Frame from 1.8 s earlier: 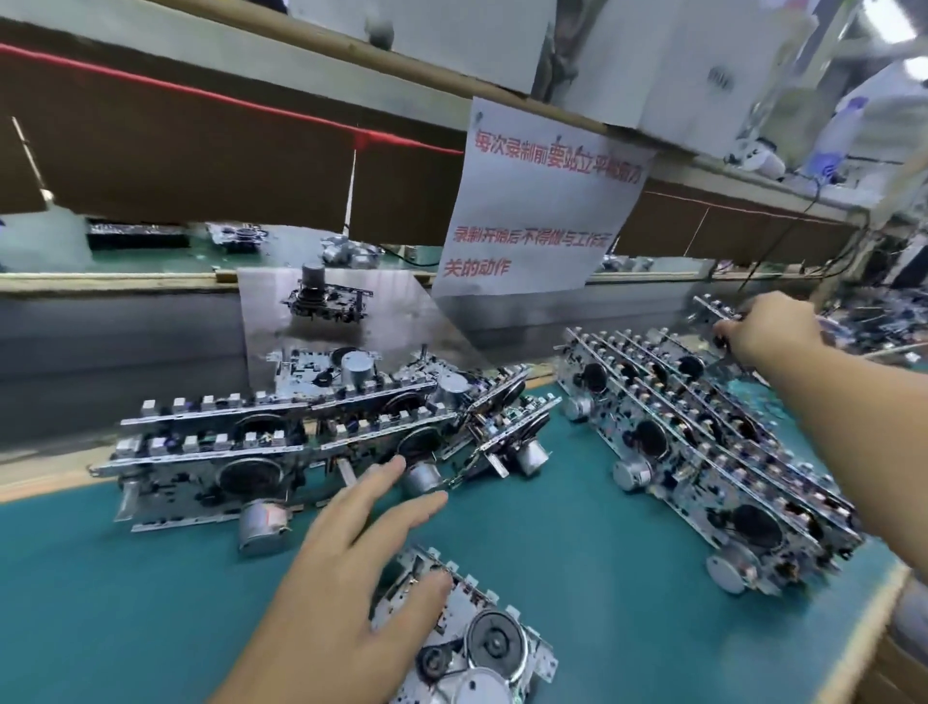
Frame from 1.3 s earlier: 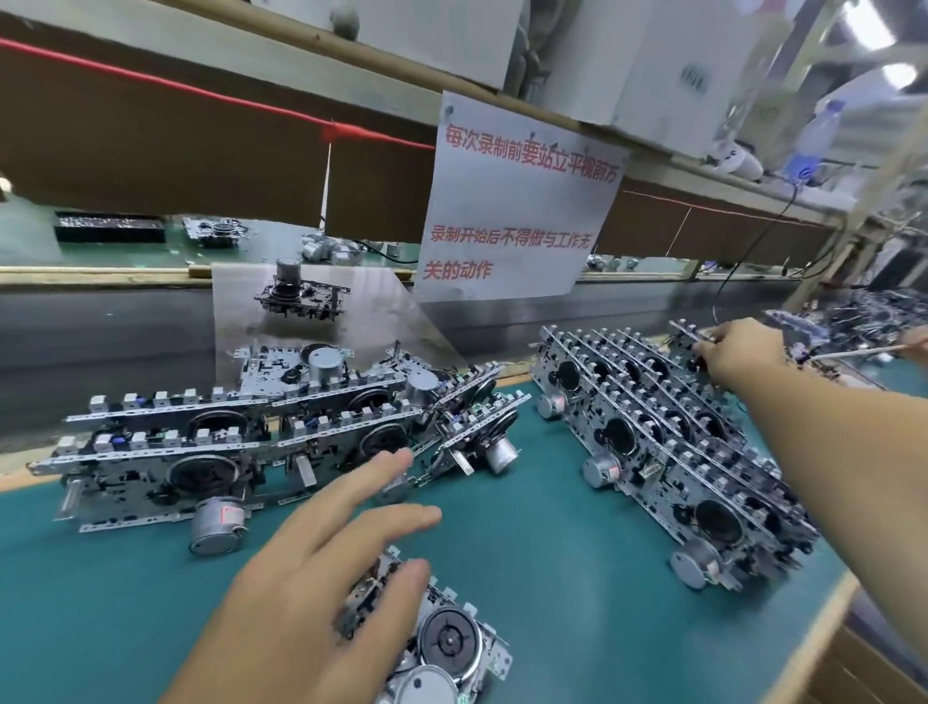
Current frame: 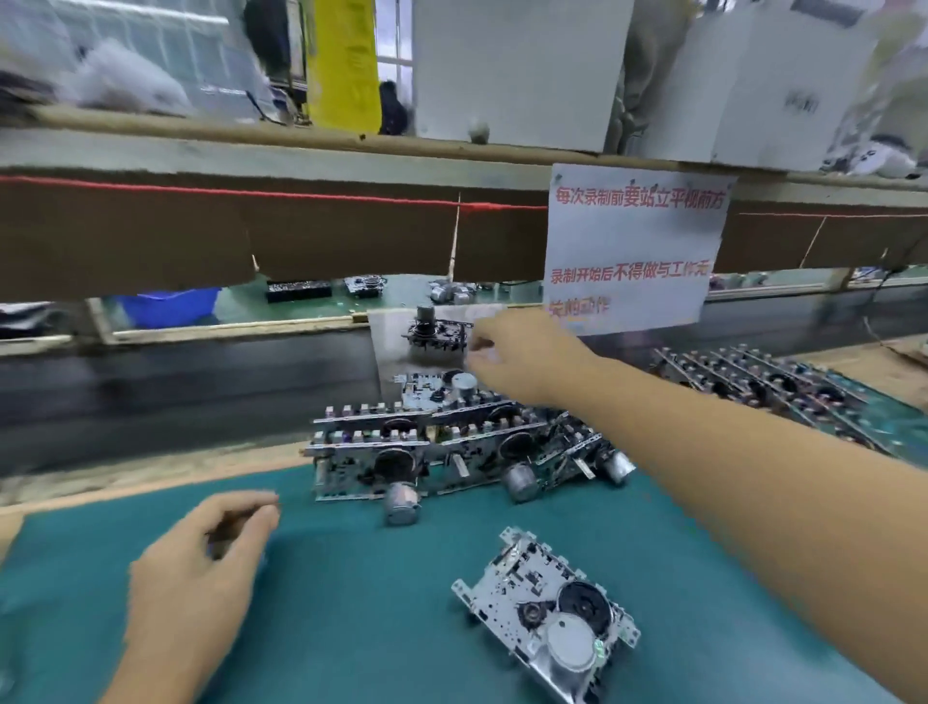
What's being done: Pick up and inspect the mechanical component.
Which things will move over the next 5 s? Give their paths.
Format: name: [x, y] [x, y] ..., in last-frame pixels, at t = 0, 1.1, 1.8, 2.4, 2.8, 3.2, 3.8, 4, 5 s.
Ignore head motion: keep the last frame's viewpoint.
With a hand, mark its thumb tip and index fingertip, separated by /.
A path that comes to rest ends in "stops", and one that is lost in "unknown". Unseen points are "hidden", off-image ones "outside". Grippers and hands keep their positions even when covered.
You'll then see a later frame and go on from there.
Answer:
metal cassette mechanism with motor: [439, 332] [415, 313] [266, 688] [257, 643] [258, 638] [261, 641] [272, 616] stops
left hand: [254, 495]/[258, 486] [215, 493]/[238, 490] [198, 573]/[214, 549] [228, 570]/[246, 552] [234, 569]/[251, 550] [244, 563]/[248, 551] [213, 542]/[224, 527] stops
right hand: [468, 355]/[478, 356] [417, 271]/[422, 275] outside/[163, 618] outside/[258, 546] outside/[264, 543] outside/[260, 533] outside/[237, 629] outside/[250, 627] outside/[247, 528]

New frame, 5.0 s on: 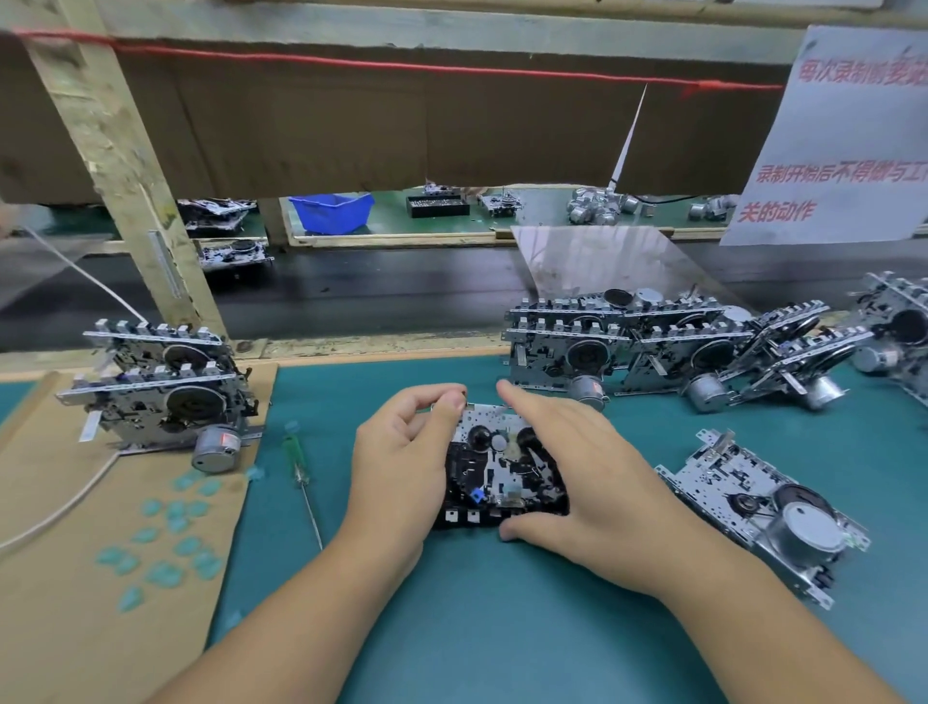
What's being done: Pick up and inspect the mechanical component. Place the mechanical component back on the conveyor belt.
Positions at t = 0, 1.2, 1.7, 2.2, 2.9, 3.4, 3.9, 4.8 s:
metal cassette mechanism with motor: [497, 467] [494, 470] [491, 469] [491, 472] [506, 471] [545, 468] [518, 492] outside
metal cassette mechanism with motor: [764, 512] [764, 512] [764, 512] [764, 512] [764, 512] [764, 512] [764, 512] [782, 519]
left hand: [460, 390]/[468, 385] [447, 392]/[455, 382] [441, 398]/[451, 396] [492, 416]/[480, 393] [471, 447]/[483, 403] [469, 430]/[475, 405] [483, 426]/[501, 410] [892, 514]/[854, 511]
right hand: [495, 532]/[493, 383] [555, 503]/[538, 389] [518, 551]/[499, 428] [520, 519]/[539, 499] [498, 494]/[540, 532] [384, 404]/[406, 424] [537, 539]/[542, 431] outside

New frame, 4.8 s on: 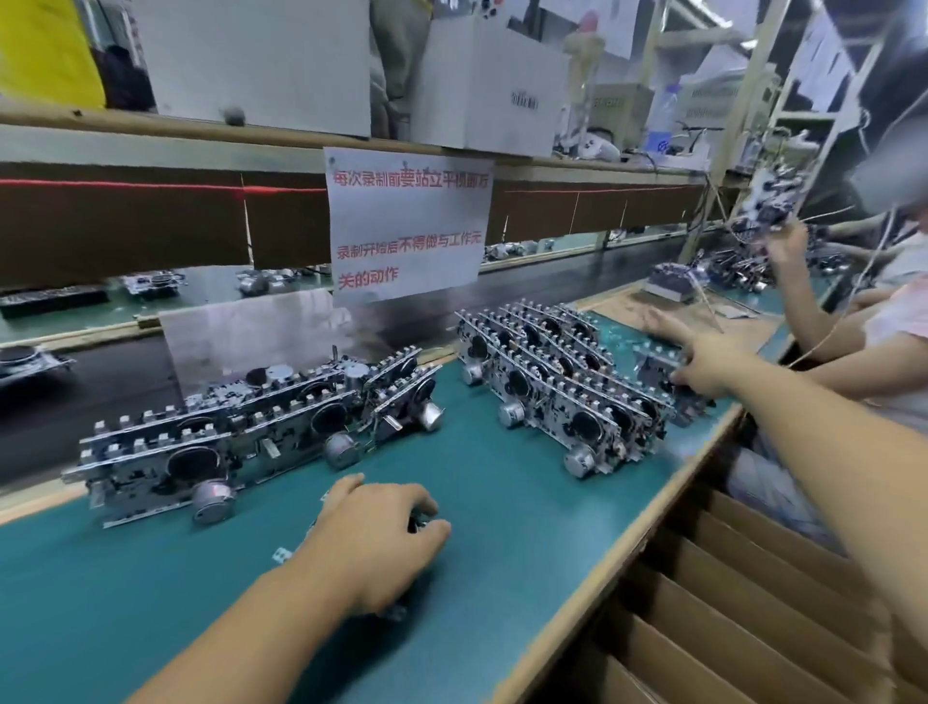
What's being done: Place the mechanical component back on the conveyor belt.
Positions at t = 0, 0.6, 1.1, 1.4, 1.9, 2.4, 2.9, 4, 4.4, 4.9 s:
metal cassette mechanism with motor: [362, 559] [268, 610] outside [91, 680] [57, 695] [72, 665] [90, 654] [81, 672] [88, 664] [94, 662]
left hand: [445, 511]/[437, 514] [328, 609]/[338, 563] outside/[59, 661] [62, 585]/[79, 562] [74, 589]/[76, 595] [9, 591]/[26, 611] [33, 594]/[92, 650] [5, 596]/[64, 577] [5, 592]/[63, 563] [10, 593]/[37, 567]
right hand: [675, 374]/[668, 349] [586, 333]/[624, 281] outside/[174, 650] outside/[117, 523] outside/[113, 582] outside/[133, 529] outside/[134, 545] outside/[82, 552] outside/[108, 547] outside/[135, 559]

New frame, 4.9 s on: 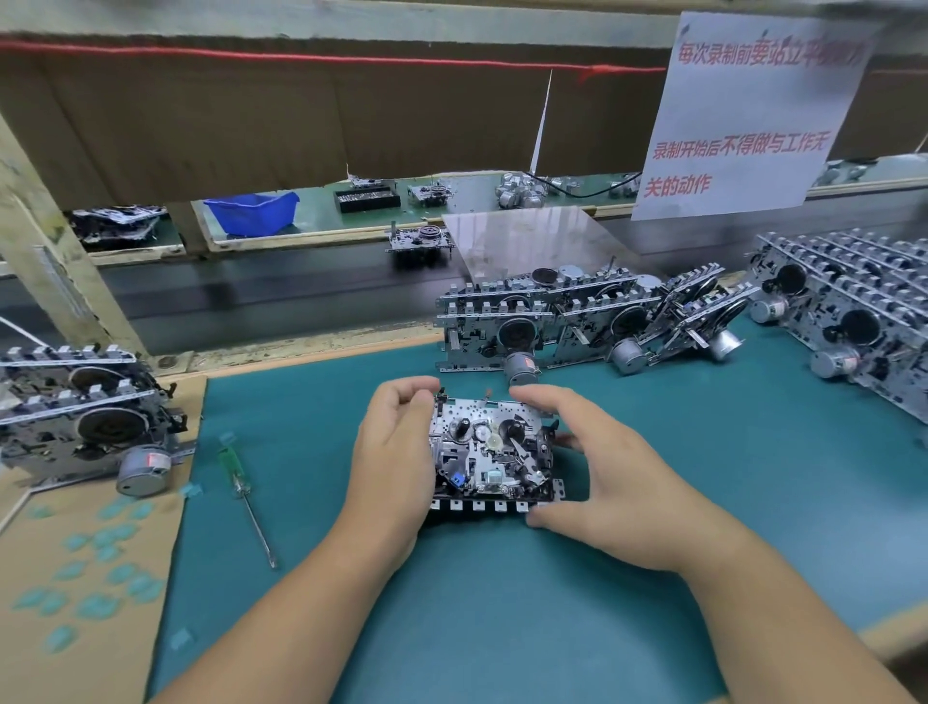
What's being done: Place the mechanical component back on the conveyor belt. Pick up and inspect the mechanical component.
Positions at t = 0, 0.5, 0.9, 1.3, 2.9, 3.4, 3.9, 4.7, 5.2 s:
metal cassette mechanism with motor: [490, 457] [490, 457] [490, 459] [489, 459] [495, 461] [545, 476] outside outside hidden
left hand: [430, 390]/[444, 377] [419, 403]/[439, 393] [427, 432]/[473, 415] [430, 430]/[463, 425] [444, 410]/[451, 382] [494, 424]/[519, 408] [821, 416]/[809, 422] [746, 405]/[751, 423] [393, 367]/[423, 377]
right hand: [525, 518]/[510, 391] [519, 518]/[506, 412] [524, 496]/[521, 449] [523, 486]/[533, 472] [146, 546]/[200, 487] [602, 535]/[587, 470] outside outside [503, 363]/[516, 289]

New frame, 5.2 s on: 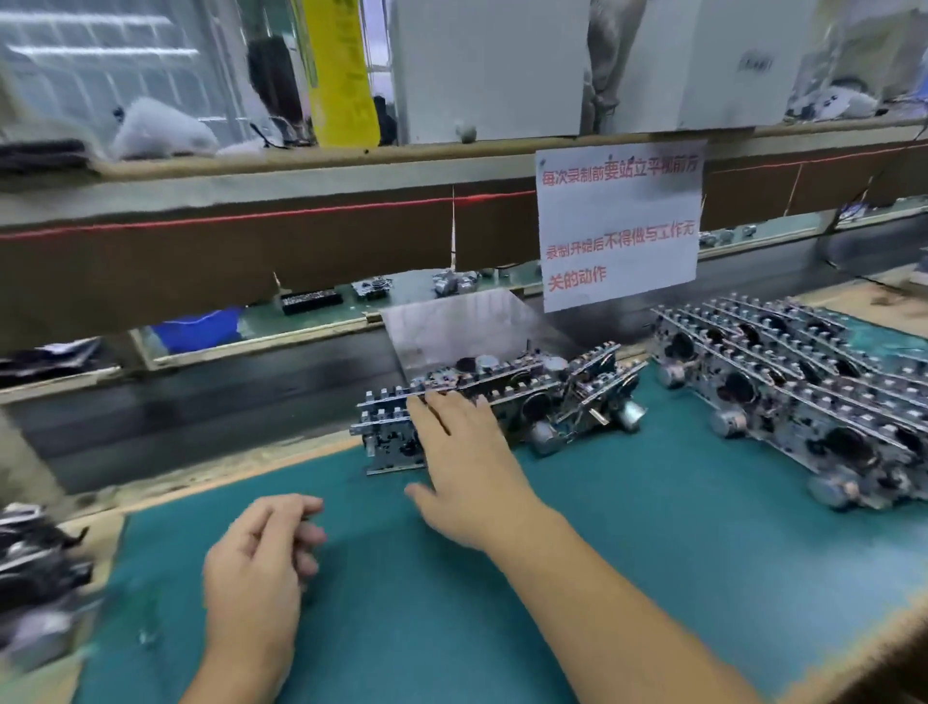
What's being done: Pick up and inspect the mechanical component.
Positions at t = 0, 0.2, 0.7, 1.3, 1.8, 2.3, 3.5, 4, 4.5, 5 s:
metal cassette mechanism with motor: [409, 433] [390, 490] [363, 538] [351, 550] [356, 541] [366, 523] [373, 526] stops
left hand: [294, 491]/[320, 500] [286, 485]/[295, 479] [326, 484]/[322, 470] [325, 481]/[330, 487] [312, 487]/[309, 486] [313, 484]/[353, 523] [297, 480]/[328, 461] stops
right hand: [406, 469]/[415, 395] [359, 533]/[372, 421] [327, 598]/[334, 459] [290, 642]/[334, 486] [315, 626]/[336, 449] [346, 599]/[356, 442] [351, 603]/[367, 468] [374, 603]/[368, 464] [403, 596]/[369, 454] [394, 603]/[367, 455]

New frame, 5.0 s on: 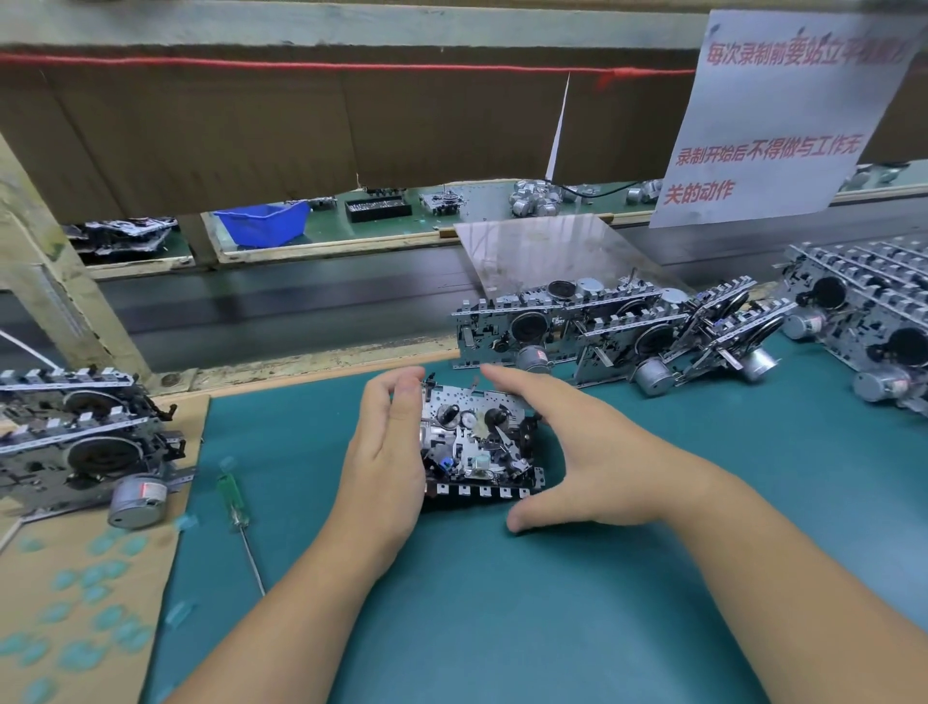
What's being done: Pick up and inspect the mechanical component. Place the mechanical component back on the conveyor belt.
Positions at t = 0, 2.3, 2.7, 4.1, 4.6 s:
metal cassette mechanism with motor: [478, 440] hidden [458, 449] outside hidden
right hand: [504, 524]/[479, 364] [174, 465]/[199, 459] [486, 548]/[470, 451] outside [774, 339]/[735, 304]

